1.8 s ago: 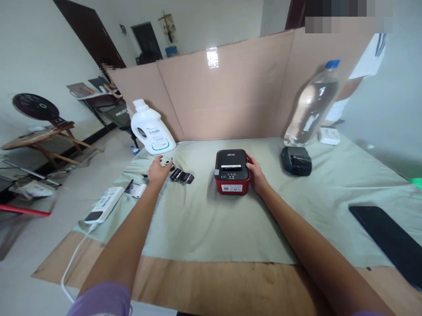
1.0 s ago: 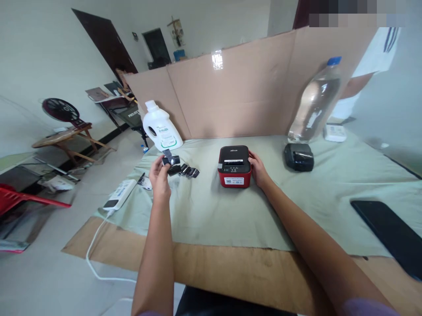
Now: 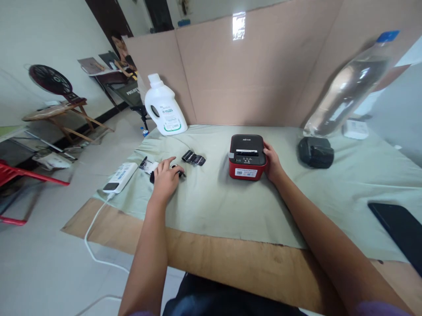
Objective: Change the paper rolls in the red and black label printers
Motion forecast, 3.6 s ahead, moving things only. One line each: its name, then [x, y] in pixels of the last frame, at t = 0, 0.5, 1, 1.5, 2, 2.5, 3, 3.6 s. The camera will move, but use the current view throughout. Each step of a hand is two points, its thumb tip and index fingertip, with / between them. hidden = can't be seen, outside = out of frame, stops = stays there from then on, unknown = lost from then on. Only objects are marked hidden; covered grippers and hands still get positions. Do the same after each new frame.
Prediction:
left hand: [177, 174]/[184, 173] [179, 174]/[179, 164] [179, 171]/[178, 166] [177, 175]/[176, 160] [180, 172]/[176, 162] [173, 175]/[177, 161] [173, 174]/[177, 163] [175, 173]/[174, 166]

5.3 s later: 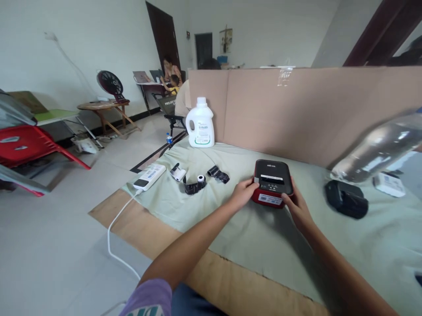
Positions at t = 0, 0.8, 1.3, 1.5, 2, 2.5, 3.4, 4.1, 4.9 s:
red and black label printer: [272, 183] [203, 151] stops
small black label printer: [346, 199] [346, 199] [346, 199] [342, 196] [280, 198] [274, 205] [271, 202] stops
right hand: [280, 193]/[287, 176] [202, 154]/[206, 142] [340, 195]/[363, 192] [332, 198]/[366, 196] [272, 206]/[302, 193] [264, 211]/[296, 201] [263, 210]/[293, 199] stops

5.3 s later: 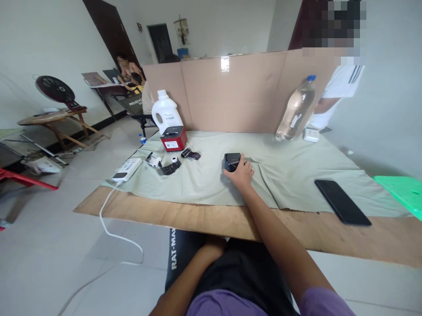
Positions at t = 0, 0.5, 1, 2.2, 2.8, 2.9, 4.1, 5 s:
left hand: [231, 249]/[233, 246] [239, 262]/[232, 278] [253, 268]/[247, 277] [250, 281]/[253, 272] [229, 261]/[232, 247] [230, 259]/[231, 244] [222, 165]/[225, 162] [221, 170]/[228, 163]

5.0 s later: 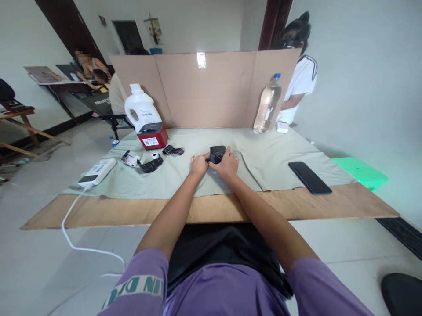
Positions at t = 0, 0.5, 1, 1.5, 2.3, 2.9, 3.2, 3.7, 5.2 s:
left hand: [205, 162]/[212, 154] [204, 162]/[213, 156] [206, 162]/[213, 155] [206, 163]/[212, 154] [206, 160]/[213, 152] [212, 152]/[212, 143] [212, 152]/[213, 146] [212, 151]/[213, 146] [188, 140]/[185, 137]

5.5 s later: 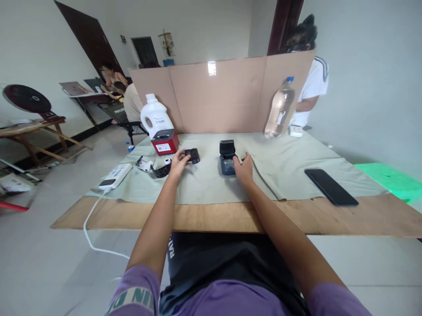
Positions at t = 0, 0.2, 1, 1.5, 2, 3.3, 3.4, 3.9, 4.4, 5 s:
black label roll with white core: [167, 166] [167, 166] [167, 166] [167, 162] [172, 151] [225, 154] [226, 157] [227, 163] hidden hidden
left hand: [189, 156]/[187, 150] [193, 160]/[192, 154] [187, 159]/[185, 154] [174, 159]/[168, 153] [178, 152]/[171, 144] [223, 168]/[219, 156] [225, 168]/[219, 156] [232, 175]/[224, 161] [237, 177]/[233, 164] [236, 178]/[236, 165]

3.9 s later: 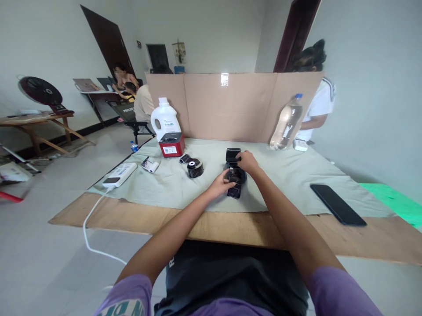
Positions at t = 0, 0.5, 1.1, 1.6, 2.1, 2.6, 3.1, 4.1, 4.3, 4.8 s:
red and black label printer: [172, 145] [172, 145] [172, 145] [172, 145] [172, 145] [172, 145] [172, 145] [171, 141] [187, 128] [231, 156]
small black label printer: [235, 168] [235, 171] [235, 173] [235, 172] [258, 162] [277, 153] [279, 156] stops
left hand: [238, 183]/[229, 169] [243, 186]/[239, 173] [242, 187]/[241, 174] [244, 195]/[252, 190] [246, 197]/[252, 191] [246, 195]/[251, 190] [205, 154]/[205, 152] [167, 140]/[166, 140] [182, 130]/[180, 128] [225, 159]/[224, 152]
right hand: [240, 162]/[236, 157] [238, 158]/[234, 156] [235, 166]/[237, 158] [228, 173]/[237, 160] unknown

